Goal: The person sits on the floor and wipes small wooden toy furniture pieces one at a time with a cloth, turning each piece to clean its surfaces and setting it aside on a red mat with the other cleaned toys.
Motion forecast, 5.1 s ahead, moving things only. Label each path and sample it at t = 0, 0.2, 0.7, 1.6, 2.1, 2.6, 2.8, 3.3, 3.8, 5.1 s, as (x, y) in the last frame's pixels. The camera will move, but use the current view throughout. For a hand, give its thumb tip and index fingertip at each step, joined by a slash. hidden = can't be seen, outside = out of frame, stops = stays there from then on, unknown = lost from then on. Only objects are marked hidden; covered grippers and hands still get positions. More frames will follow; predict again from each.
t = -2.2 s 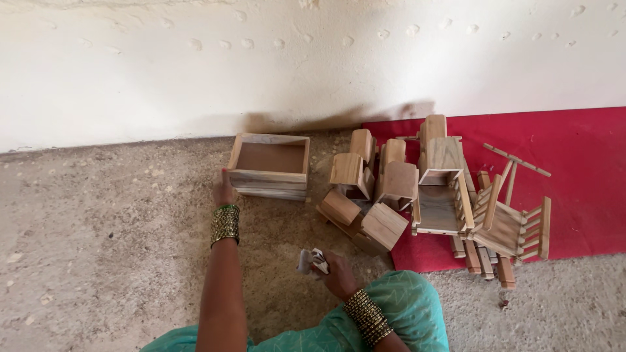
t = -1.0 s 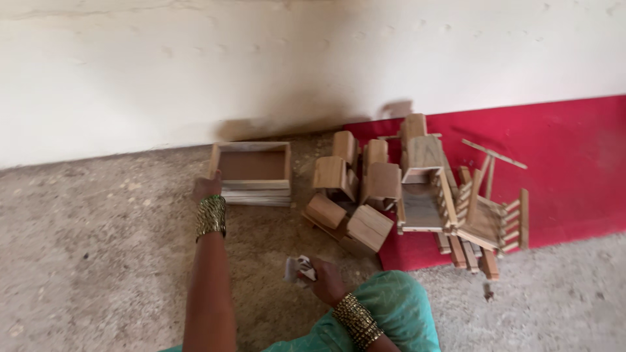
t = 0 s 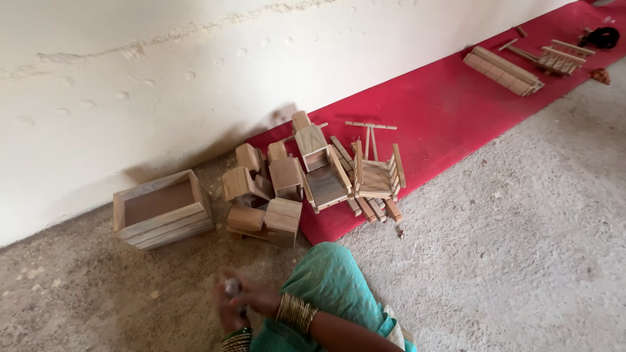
small white cloth: (231, 286) (202, 307) (238, 279) (281, 193) (229, 240) (217, 249) (224, 262) (224, 257) (220, 250) (245, 248)
wooden toy truck with pale cab: (265, 219) (265, 219) (265, 219) (262, 220) (208, 250) (203, 251) (205, 254) (203, 254) (203, 255) (214, 263)
left hand: (216, 281)/(217, 272) (204, 292)/(214, 279) (232, 296)/(245, 287) (272, 242)/(280, 239) (198, 263)/(207, 249) (205, 252)/(179, 248) (199, 244)/(173, 239) (201, 252)/(165, 248) (213, 250)/(180, 240) (200, 260)/(208, 249)
right hand: (230, 301)/(221, 271) (217, 331)/(201, 302) (234, 292)/(225, 279) (273, 220)/(269, 191) (216, 264)/(219, 245) (218, 282)/(203, 255) (221, 282)/(209, 262) (223, 279)/(212, 256) (221, 260)/(201, 246) (236, 241)/(232, 252)

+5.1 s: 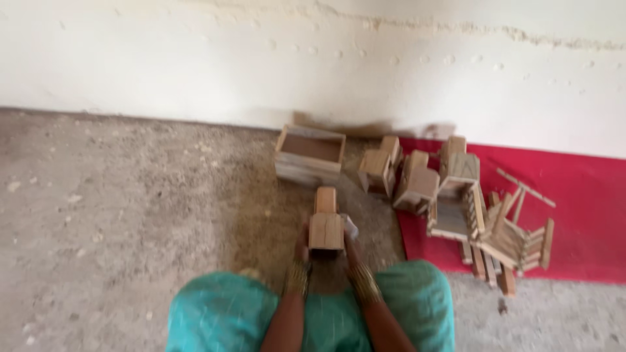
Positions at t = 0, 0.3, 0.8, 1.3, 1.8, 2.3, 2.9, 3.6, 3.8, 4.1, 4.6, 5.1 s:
small white cloth: (349, 227) (350, 223) (350, 229) (331, 232) (316, 235) (319, 231) (334, 234) (338, 250) (334, 255) (350, 241) (359, 238) (413, 210)
wooden toy truck with pale cab: (326, 223) (331, 229) (331, 229) (308, 227) (308, 222) (304, 223) (313, 226) (325, 232) (321, 231) (267, 212) (223, 203) (224, 199)
left hand: (317, 214)/(322, 209) (322, 219)/(327, 215) (332, 220)/(325, 217) (276, 214)/(280, 234) (309, 222)/(277, 222) (302, 224)/(268, 219) (315, 235)/(276, 223) (315, 244)/(288, 218) (312, 243)/(282, 219) (266, 208)/(230, 204) (236, 208)/(187, 199) (231, 210)/(184, 193)
right hand: (348, 217)/(336, 224) (350, 219)/(339, 224) (348, 224)/(341, 224) (326, 229)/(325, 220) (309, 243)/(314, 221) (322, 239)/(330, 214) (325, 227)/(327, 222) (340, 233)/(339, 247) (331, 232)/(338, 245) (348, 223)/(357, 246) (360, 222)/(364, 236) (424, 192)/(420, 193)

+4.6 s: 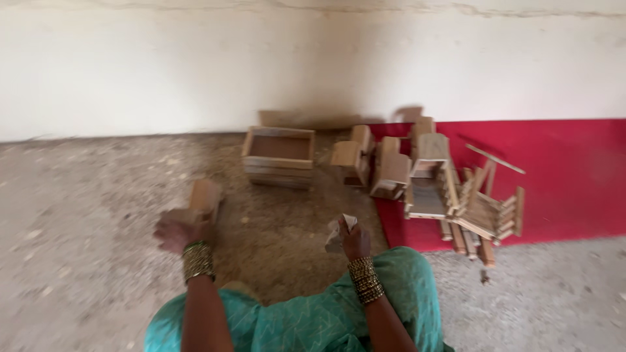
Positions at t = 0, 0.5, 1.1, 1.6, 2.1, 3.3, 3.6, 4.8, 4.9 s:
small white cloth: (339, 231) (389, 196) (380, 205) (345, 248) (323, 269) (330, 232) (317, 231) (343, 210) (334, 221)
wooden toy truck with brown cab: (390, 169) (393, 167) (389, 181) (350, 214) (304, 227) (299, 220) (296, 219) (311, 231) (312, 230)
left hand: (210, 217)/(156, 215) (206, 220)/(153, 210) (209, 215)/(151, 202) (271, 204)/(234, 178) (303, 219)/(307, 208) (317, 226)/(301, 207) (312, 231)/(292, 215) (322, 245)/(321, 241) (329, 249)/(328, 245)
right hand: (338, 214)/(345, 227) (398, 175)/(394, 178) (392, 185)/(395, 192) (358, 227)/(352, 229) (314, 255)/(308, 255) (313, 222)/(310, 214) (305, 228)/(308, 216) (346, 209)/(354, 202) (339, 217)/(342, 207)

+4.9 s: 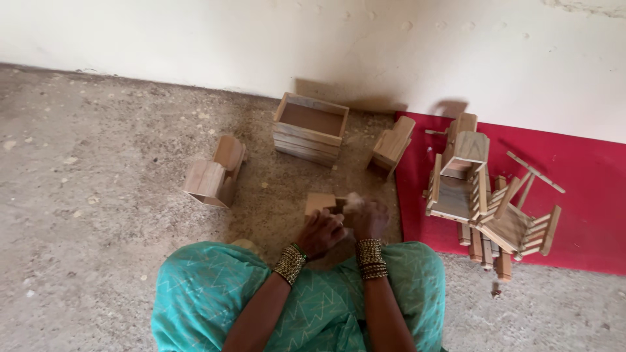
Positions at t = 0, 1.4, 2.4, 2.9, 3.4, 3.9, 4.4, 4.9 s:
small white cloth: (353, 203) (371, 201) (386, 187) (381, 140) (347, 173) (315, 210) (343, 215) (317, 206)
wooden toy truck with brown cab: (331, 207) (264, 171) (254, 170) (252, 169) (254, 167) (250, 177) stops
wooden toy truck with tan cab: (391, 147) (391, 147) (391, 147) (393, 141) (363, 177) (337, 194) (337, 192) (321, 189)
left hand: (344, 230)/(343, 225) (273, 180)/(260, 166) (267, 178)/(242, 152) (263, 179)/(243, 157) (267, 173)/(247, 150) (314, 176)/(302, 152) (343, 203)/(330, 173) (312, 186)/(290, 166)
right hand: (360, 201)/(364, 191) (373, 190)/(377, 193) (392, 166)/(398, 169) (369, 148)/(392, 120) (340, 186)/(349, 172) (318, 225)/(312, 206) (331, 222)/(336, 217) (321, 224)/(323, 191)

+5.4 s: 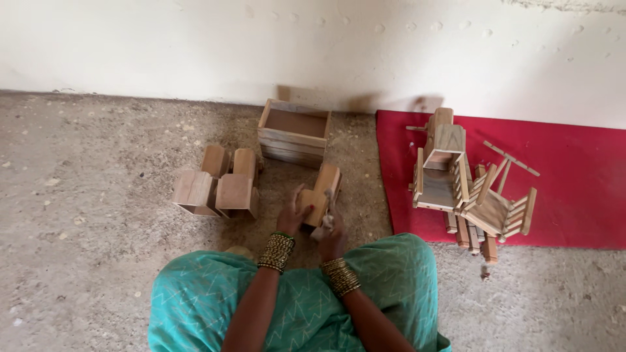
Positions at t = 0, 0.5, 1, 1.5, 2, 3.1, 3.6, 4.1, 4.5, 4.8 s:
small white cloth: (326, 225) (304, 202) (303, 206) (297, 194) (366, 201) (357, 193) (386, 190) (384, 200) (397, 199) (447, 200)
wooden toy truck with tan cab: (319, 198) (324, 198) (323, 197) (328, 191) (326, 193) (321, 201) (176, 113) (176, 149) (180, 160) (183, 161)
left hand: (320, 198)/(305, 175) (300, 192)/(301, 179) (309, 189)/(317, 179) (293, 190)/(298, 181) (351, 218)/(342, 203) (325, 227)/(319, 214) (185, 151)/(178, 136) (182, 165)/(178, 151) (194, 167)/(180, 164) (198, 155)/(177, 140)
right hand: (320, 217)/(330, 195) (296, 221)/(296, 198) (315, 207)/(322, 189) (310, 211)/(321, 188) (374, 201)/(370, 193) (356, 188)/(357, 180) (386, 185)/(387, 177) (381, 197)/(385, 188) (400, 199)/(400, 189) (452, 193)/(454, 191)

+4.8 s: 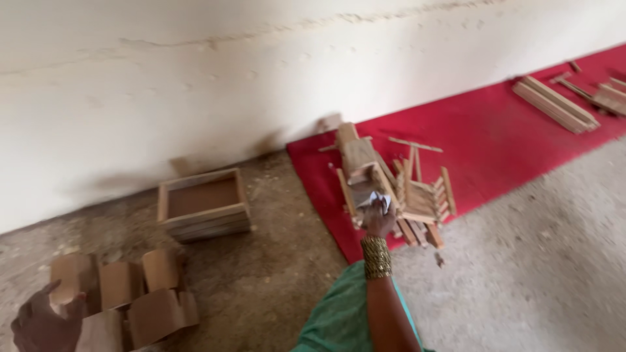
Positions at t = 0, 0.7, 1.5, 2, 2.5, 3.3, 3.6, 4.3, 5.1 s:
small white cloth: (377, 201) (362, 177) (315, 216) (285, 274) (288, 263) (288, 246) (282, 250) (298, 249) (287, 261)
wooden toy truck with grey-green cab: (356, 153) (354, 153) (303, 176) (279, 249) (278, 246) (270, 237) (263, 248) (275, 256) (259, 262)
left hand: (91, 278)/(52, 274) (113, 286)/(95, 274) (185, 282)/(178, 265) (256, 291)/(252, 264) (259, 264)/(254, 248) (286, 250)/(258, 238) (269, 256)/(232, 246) (273, 287)/(242, 258) (258, 282)/(212, 274)
right hand: (378, 194)/(379, 191) (361, 165)/(359, 166) (317, 202)/(313, 204) (279, 259)/(279, 258) (274, 271)/(278, 259) (280, 246)/(277, 229) (279, 255)/(283, 243) (288, 235)/(289, 242) (273, 255)/(278, 262)

